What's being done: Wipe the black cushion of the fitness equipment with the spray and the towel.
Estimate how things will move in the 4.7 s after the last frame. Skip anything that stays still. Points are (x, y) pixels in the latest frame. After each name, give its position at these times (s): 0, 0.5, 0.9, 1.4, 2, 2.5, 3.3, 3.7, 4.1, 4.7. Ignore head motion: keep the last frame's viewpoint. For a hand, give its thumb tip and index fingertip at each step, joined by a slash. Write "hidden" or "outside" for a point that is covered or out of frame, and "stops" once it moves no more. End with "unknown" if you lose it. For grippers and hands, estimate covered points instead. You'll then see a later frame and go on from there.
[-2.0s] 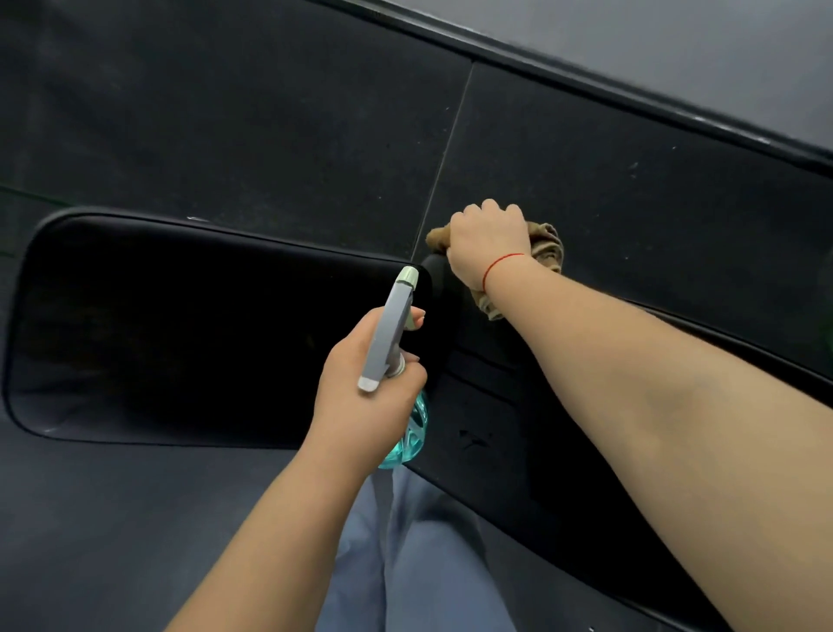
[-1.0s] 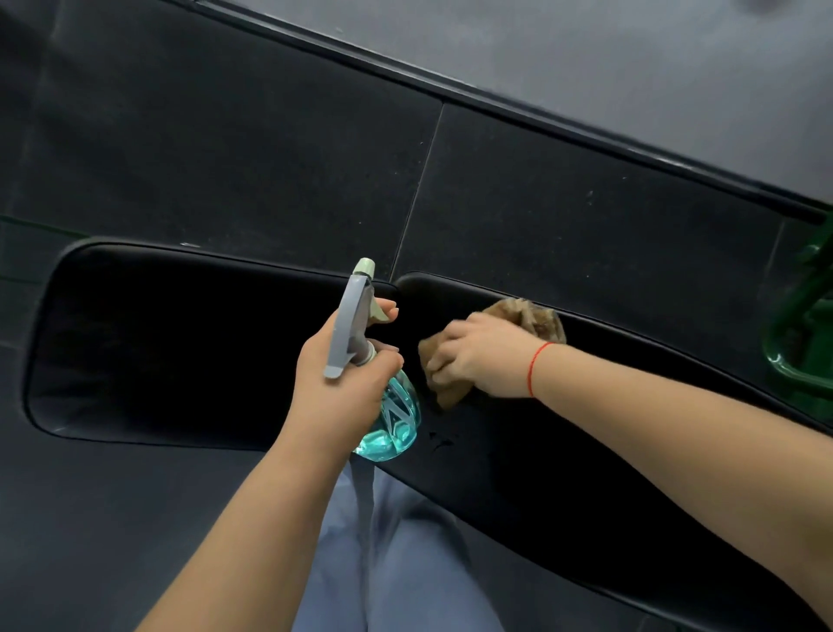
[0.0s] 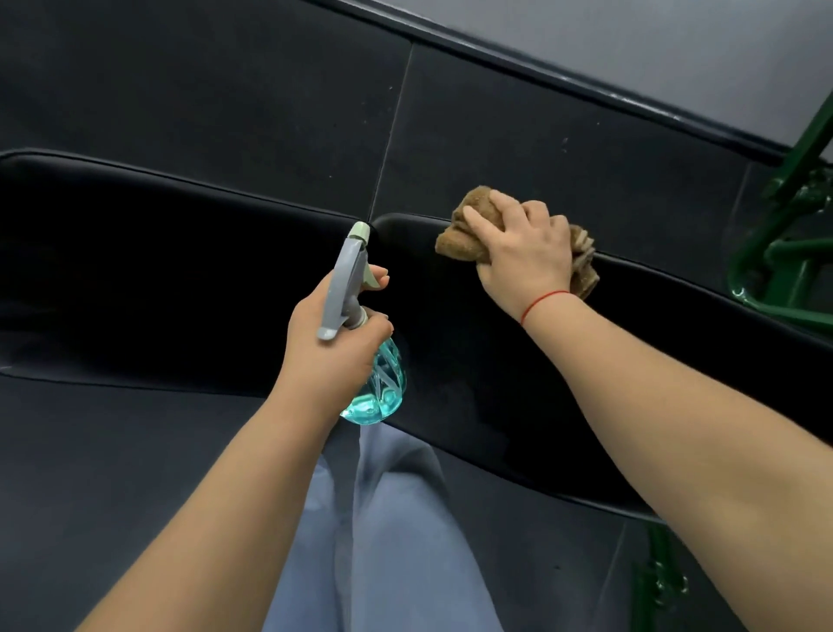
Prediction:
teal spray bottle with grey trigger head: (361, 323) (299, 401) (262, 446) (236, 441) (256, 464) (272, 469) (274, 433) (264, 445) (255, 464) (237, 478)
brown rolled towel: (515, 244) (456, 407) (586, 436) (389, 404) (446, 314) (400, 421) (438, 297) (430, 335) (414, 382) (369, 415)
left hand: (382, 324)/(391, 283) (323, 404)/(334, 367) (282, 448)/(301, 419) (255, 441)/(273, 412) (276, 460)/(287, 435) (291, 469)/(301, 438) (294, 431)/(300, 399) (289, 439)/(287, 416) (272, 462)/(283, 429) (256, 472)/(264, 441)
right hand: (484, 258)/(473, 209) (434, 418)/(410, 380) (570, 432)/(606, 387) (367, 416)/(371, 368) (424, 320)/(416, 274) (371, 426)/(349, 413) (390, 304)/(389, 262) (381, 342)/(381, 303) (359, 383)/(357, 346) (333, 437)/(318, 414)

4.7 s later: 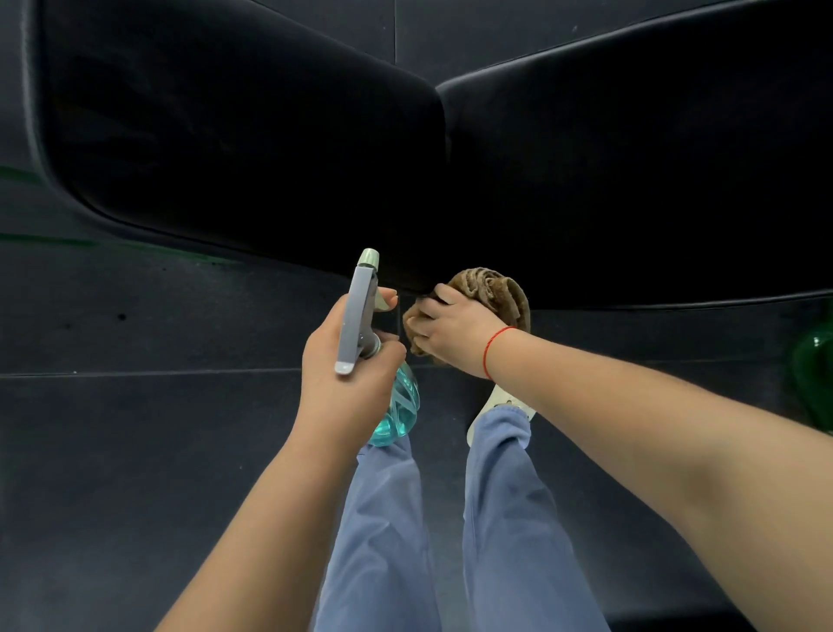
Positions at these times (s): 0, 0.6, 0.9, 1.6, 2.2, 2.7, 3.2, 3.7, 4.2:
teal spray bottle with grey trigger head: (375, 348) (437, 318) (461, 309) (675, 314) (782, 324) (578, 294) (424, 322) (351, 352) (324, 452)
brown rolled towel: (474, 310) (610, 243) (604, 225) (761, 317) outside (826, 289) (602, 307) (481, 298) (482, 283)
left hand: (393, 339)/(395, 297) (456, 311)/(459, 266) (479, 304)/(483, 257) (696, 318)/(737, 267) (805, 331)/outside (597, 294)/(620, 244) (439, 320)/(453, 274) (373, 345)/(376, 297) (355, 429)/(339, 364)
right hand: (441, 343)/(417, 327) (580, 257)/(548, 221) (562, 242)/(538, 192) (717, 368)/(692, 357) outside unknown

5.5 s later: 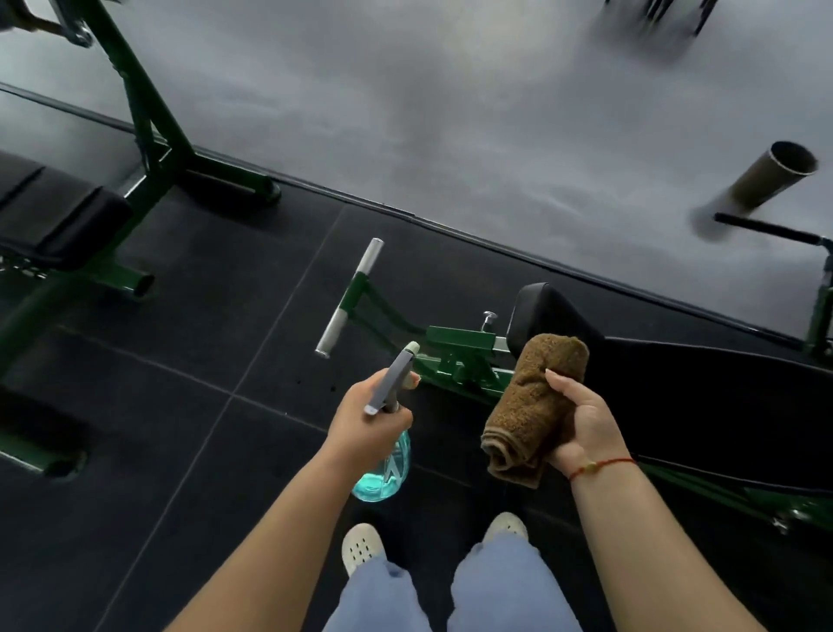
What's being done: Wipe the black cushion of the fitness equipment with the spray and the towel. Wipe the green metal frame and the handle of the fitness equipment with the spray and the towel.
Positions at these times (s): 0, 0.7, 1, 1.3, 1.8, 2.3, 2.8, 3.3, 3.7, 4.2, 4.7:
teal spray bottle with grey trigger head: (388, 417) (398, 389) (409, 380) (425, 382) (431, 375) (411, 375) (398, 368) stops
brown rolled towel: (534, 407) (472, 400) (472, 392) (472, 376) (487, 359) (483, 346) (474, 349) (440, 340) (445, 350) (460, 350) (471, 360)
left hand: (398, 415)/(419, 386) (404, 389)/(416, 372) (423, 377)/(425, 368) (447, 375)/(439, 375) (446, 367)/(440, 369) (424, 368)/(426, 368) (410, 359)/(410, 360) (403, 352)/(404, 351) (401, 355)/(402, 354) stops
right hand: (540, 377)/(531, 375) (472, 377)/(472, 375) (472, 371)/(476, 368) (469, 359)/(482, 355) (487, 348)/(506, 339) (465, 341)/(478, 327) (466, 338)/(472, 324) (424, 341)/(432, 321) (446, 358)/(450, 347) (452, 350)/(459, 356) (472, 355)/(496, 367)

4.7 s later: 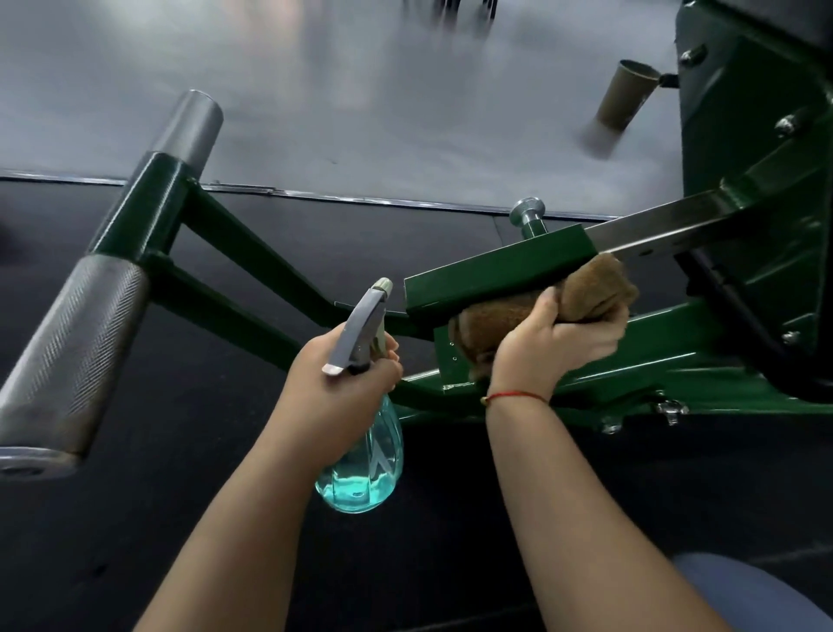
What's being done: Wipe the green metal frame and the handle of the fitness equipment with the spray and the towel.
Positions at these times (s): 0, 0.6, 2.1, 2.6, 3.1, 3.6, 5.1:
teal spray bottle with grey trigger head: (362, 396) (335, 398) (379, 432) (370, 417) (372, 423) (421, 433) (398, 417)
brown rolled towel: (541, 313) (465, 356) (462, 380) (455, 376) (454, 409) (483, 434) (497, 412)
left hand: (390, 365)/(399, 358) (364, 376)/(375, 365) (397, 397)/(399, 400) (392, 387)/(396, 385) (395, 396)/(402, 394) (443, 400)/(438, 405) (417, 395)/(419, 393)
right hand: (547, 293)/(611, 302) (471, 326)/(525, 332) (443, 368)/(438, 356) (429, 367)/(435, 341) (463, 371)/(483, 340) (500, 409)/(522, 377) (505, 387)/(515, 369)

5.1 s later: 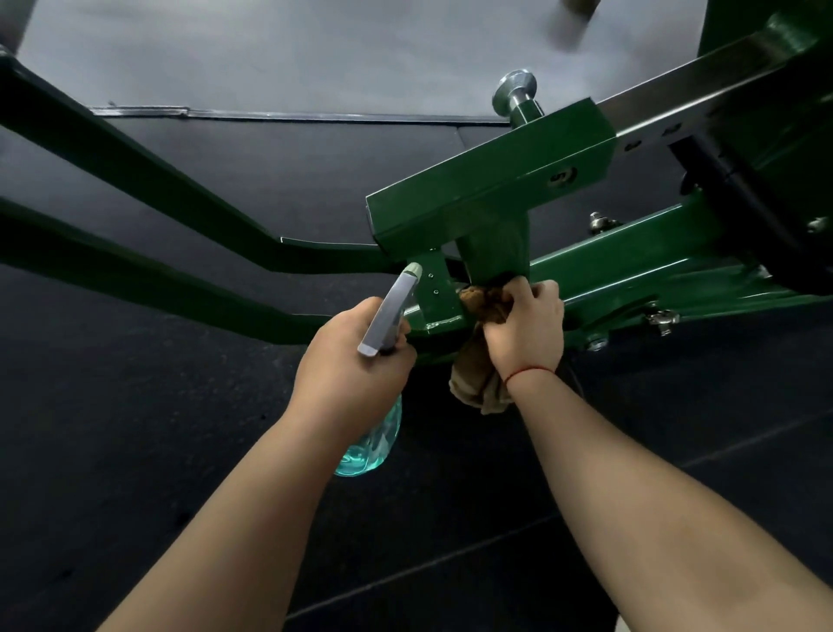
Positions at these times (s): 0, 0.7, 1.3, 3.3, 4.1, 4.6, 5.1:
teal spray bottle with grey trigger head: (379, 371) (451, 385) (497, 377) (586, 380) (546, 352) (514, 349) (518, 356)
brown rolled towel: (487, 347) (508, 308) (512, 304) (620, 335) (642, 262) (652, 255) (696, 251)
left hand: (399, 342)/(402, 340) (488, 338)/(479, 348) (538, 327)/(526, 345) (617, 352)/(616, 357) (582, 319)/(570, 323) (568, 319)/(535, 315) (569, 322)/(547, 319)
right hand: (494, 318)/(503, 298) (534, 278)/(548, 261) (532, 277)/(546, 246) (654, 300)/(662, 287) (605, 263)/(601, 226) (634, 273)/(615, 248) (692, 240)/(686, 210)

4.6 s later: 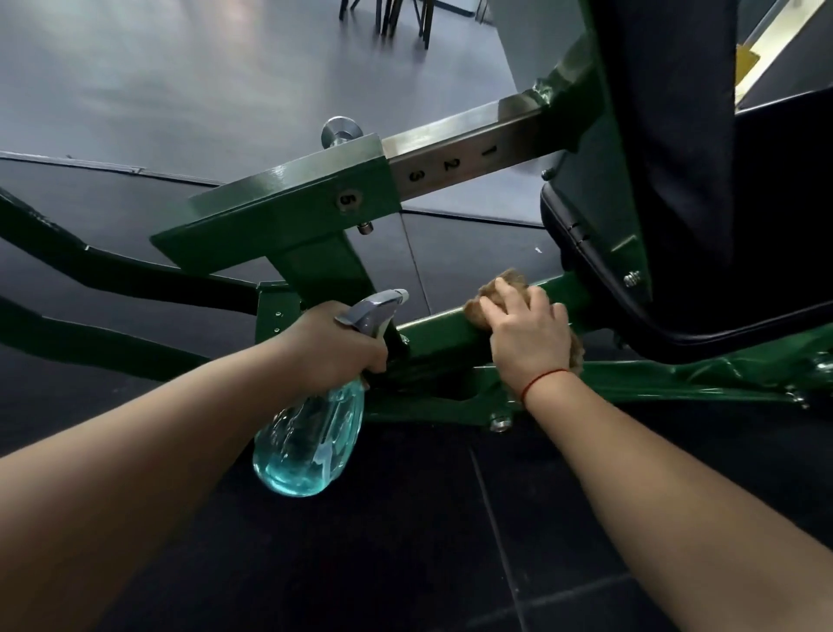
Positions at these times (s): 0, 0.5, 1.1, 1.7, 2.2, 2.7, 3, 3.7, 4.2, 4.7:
teal spray bottle with grey trigger head: (329, 392) (330, 400) (320, 448) (308, 469) (222, 504) (232, 528) (246, 522) (367, 507) (359, 506) (316, 494)
brown rolled towel: (523, 319) (561, 317) (529, 304) (420, 418) (344, 401) (442, 420) (361, 400) (492, 440) (471, 434) (481, 427)
left hand: (388, 360)/(367, 358) (388, 364)/(374, 361) (382, 409)/(366, 409) (360, 433)/(356, 433) (256, 466)/(258, 462) (262, 487)/(272, 479) (277, 481)/(282, 477) (402, 476)/(404, 474) (400, 478)/(400, 474) (358, 460)/(359, 457)
right hand: (506, 336)/(490, 310) (551, 303)/(552, 277) (492, 327)/(500, 283) (424, 431)/(399, 392) (320, 421)/(289, 419) (403, 428)/(394, 428) (343, 405)/(310, 399) (480, 455)/(459, 426) (494, 413)/(513, 403) (507, 424)/(506, 406)

